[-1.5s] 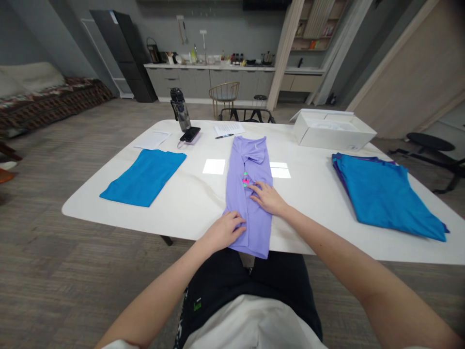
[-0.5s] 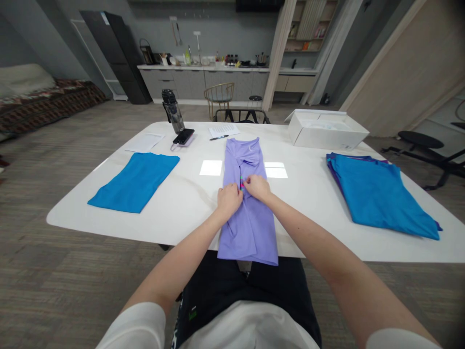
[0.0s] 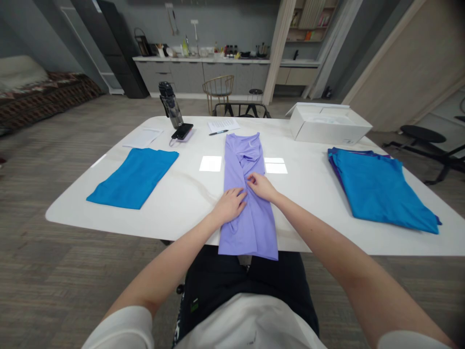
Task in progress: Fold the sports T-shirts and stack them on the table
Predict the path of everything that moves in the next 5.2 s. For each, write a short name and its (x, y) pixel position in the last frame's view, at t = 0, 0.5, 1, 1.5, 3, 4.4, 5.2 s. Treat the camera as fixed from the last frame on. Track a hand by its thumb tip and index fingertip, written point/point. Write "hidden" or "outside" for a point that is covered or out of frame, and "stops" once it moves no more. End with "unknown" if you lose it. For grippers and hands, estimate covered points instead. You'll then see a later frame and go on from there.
lavender sports T-shirt: (246, 189) (247, 190) (247, 193) (249, 197) (246, 163) (242, 166) (247, 164)
left hand: (246, 203)/(248, 194) (233, 210)/(244, 208) (229, 233)/(239, 235) (224, 235)/(234, 241) (239, 158)/(237, 157) (227, 188)/(226, 192) (233, 155)/(230, 156)
right hand: (250, 183)/(247, 179) (252, 203)/(242, 197) (260, 221)/(256, 219) (276, 229)/(268, 231) (259, 159)/(261, 162) (236, 151)/(236, 151) (262, 159)/(264, 159)

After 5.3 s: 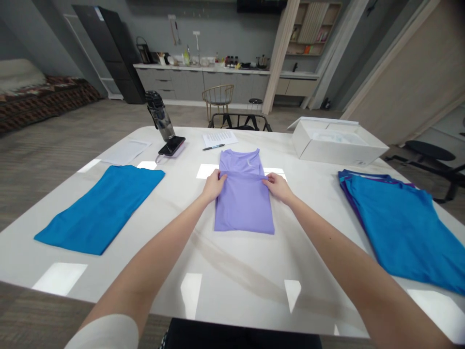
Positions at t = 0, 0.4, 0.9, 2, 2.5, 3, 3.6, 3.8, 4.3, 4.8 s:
lavender sports T-shirt: (243, 190) (243, 177) (242, 174) (240, 176) (241, 174) (242, 177) (242, 179) (242, 179) (242, 180) (246, 218)
left hand: (227, 177)/(224, 178) (227, 143)/(226, 144) (226, 145)/(223, 140) (239, 169)/(240, 164) (239, 180)/(242, 173) (241, 189)/(238, 178) (240, 202)/(234, 188) (235, 208)/(230, 192) (223, 207)/(230, 202) (221, 258)/(223, 261)
right hand: (263, 181)/(265, 181) (261, 147)/(263, 149) (258, 147)/(260, 143) (241, 168)/(241, 163) (246, 179)/(245, 172) (249, 189)/(252, 178) (250, 200)/(254, 187) (257, 205)/(261, 192) (259, 208)/(256, 199) (269, 259)/(267, 259)

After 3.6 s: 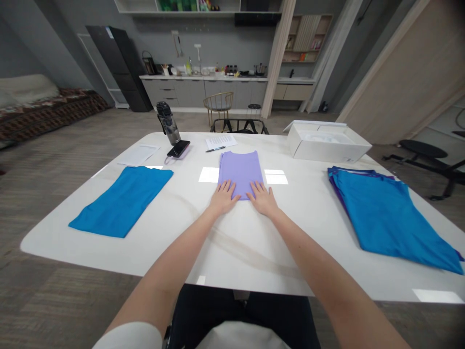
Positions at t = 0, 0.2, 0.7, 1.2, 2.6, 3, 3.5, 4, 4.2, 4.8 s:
lavender sports T-shirt: (240, 174) (240, 174) (241, 176) (244, 206) (246, 210) (246, 214) (246, 214) (246, 214) (246, 214) (244, 219)
left hand: (240, 195)/(235, 184) (235, 200)/(231, 188) (225, 200)/(231, 196) (224, 239)/(225, 242) (242, 185)/(237, 177) (243, 193)/(246, 188) (243, 214)/(250, 207) (249, 246)/(244, 222) (239, 256)/(240, 232) (231, 194)/(223, 182)
right hand: (248, 193)/(252, 183) (254, 197)/(258, 187) (256, 200)/(254, 193) (264, 240)/(262, 240) (252, 186)/(258, 178) (252, 195)/(247, 187) (256, 212)/(247, 203) (255, 249)/(249, 228) (266, 256)/(259, 235) (264, 195)/(270, 193)

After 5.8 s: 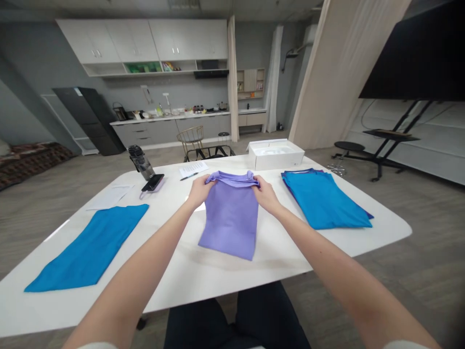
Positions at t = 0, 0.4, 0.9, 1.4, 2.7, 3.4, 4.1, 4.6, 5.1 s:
lavender sports T-shirt: (231, 213) (303, 181) (352, 223) (336, 194) (328, 201) (323, 201) stops
blue sports T-shirt with chest logos: (91, 245) (91, 245) (91, 245) (91, 245) (91, 245) (91, 245) (97, 239) (107, 228) (200, 206)
left hand: (216, 181)/(217, 182) (282, 148)/(282, 150) (323, 184)/(324, 183) (313, 164)/(312, 170) (336, 224)/(324, 200) (241, 216)/(243, 214) (105, 232)/(106, 233) (154, 214)/(157, 216) (224, 208)/(224, 202)
right hand: (253, 185)/(248, 181) (350, 155)/(341, 145) (370, 182)/(365, 178) (348, 159)/(347, 155) (333, 210)/(332, 198) (252, 213)/(250, 214) (152, 229)/(151, 231) (174, 221)/(170, 214) (243, 202)/(241, 201)

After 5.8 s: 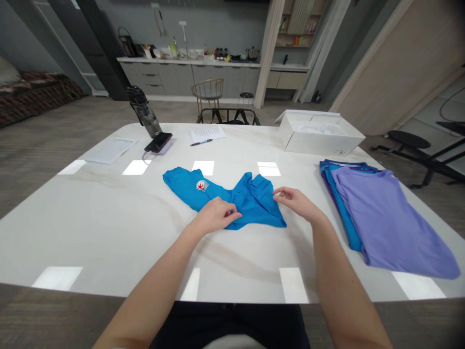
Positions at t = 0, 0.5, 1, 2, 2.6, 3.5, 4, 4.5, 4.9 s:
blue sports T-shirt with chest logos: (229, 199) (229, 196) (233, 201) (231, 220) (226, 218) (231, 214) (240, 212) (248, 216) (249, 215)
left hand: (240, 213)/(236, 215) (226, 200)/(229, 203) (230, 222)/(224, 224) (207, 191)/(210, 185) (204, 186)/(204, 181) (217, 167)/(216, 171) (204, 157)/(200, 160) (207, 196)/(211, 188) (201, 178)/(203, 177)
right hand: (273, 200)/(271, 197) (281, 189)/(283, 190) (291, 188)/(295, 194) (219, 189)/(220, 189) (214, 194)/(216, 188) (234, 177)/(237, 173) (261, 177)/(262, 174) (283, 158)/(283, 159) (285, 165)/(283, 168)

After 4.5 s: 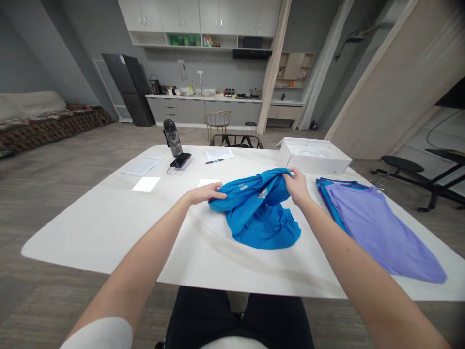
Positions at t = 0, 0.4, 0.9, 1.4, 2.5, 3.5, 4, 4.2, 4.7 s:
blue sports T-shirt with chest logos: (258, 211) (258, 212) (256, 183) (243, 223) (245, 214) (244, 207) (245, 197) stops
left hand: (227, 198)/(228, 193) (220, 186)/(221, 186) (191, 103)/(193, 103) (214, 182)/(213, 183) (209, 179)/(205, 181) (229, 169)/(227, 167) (232, 162)/(230, 157) (233, 170)/(230, 165) (217, 176)/(214, 171)
right hand: (282, 172)/(283, 174) (284, 177)/(283, 180) (334, 126)/(328, 126) (274, 188)/(275, 187) (277, 184)/(280, 185) (258, 171)/(260, 171) (256, 162)/(258, 159) (260, 168)/(264, 166) (274, 177)/(277, 174)

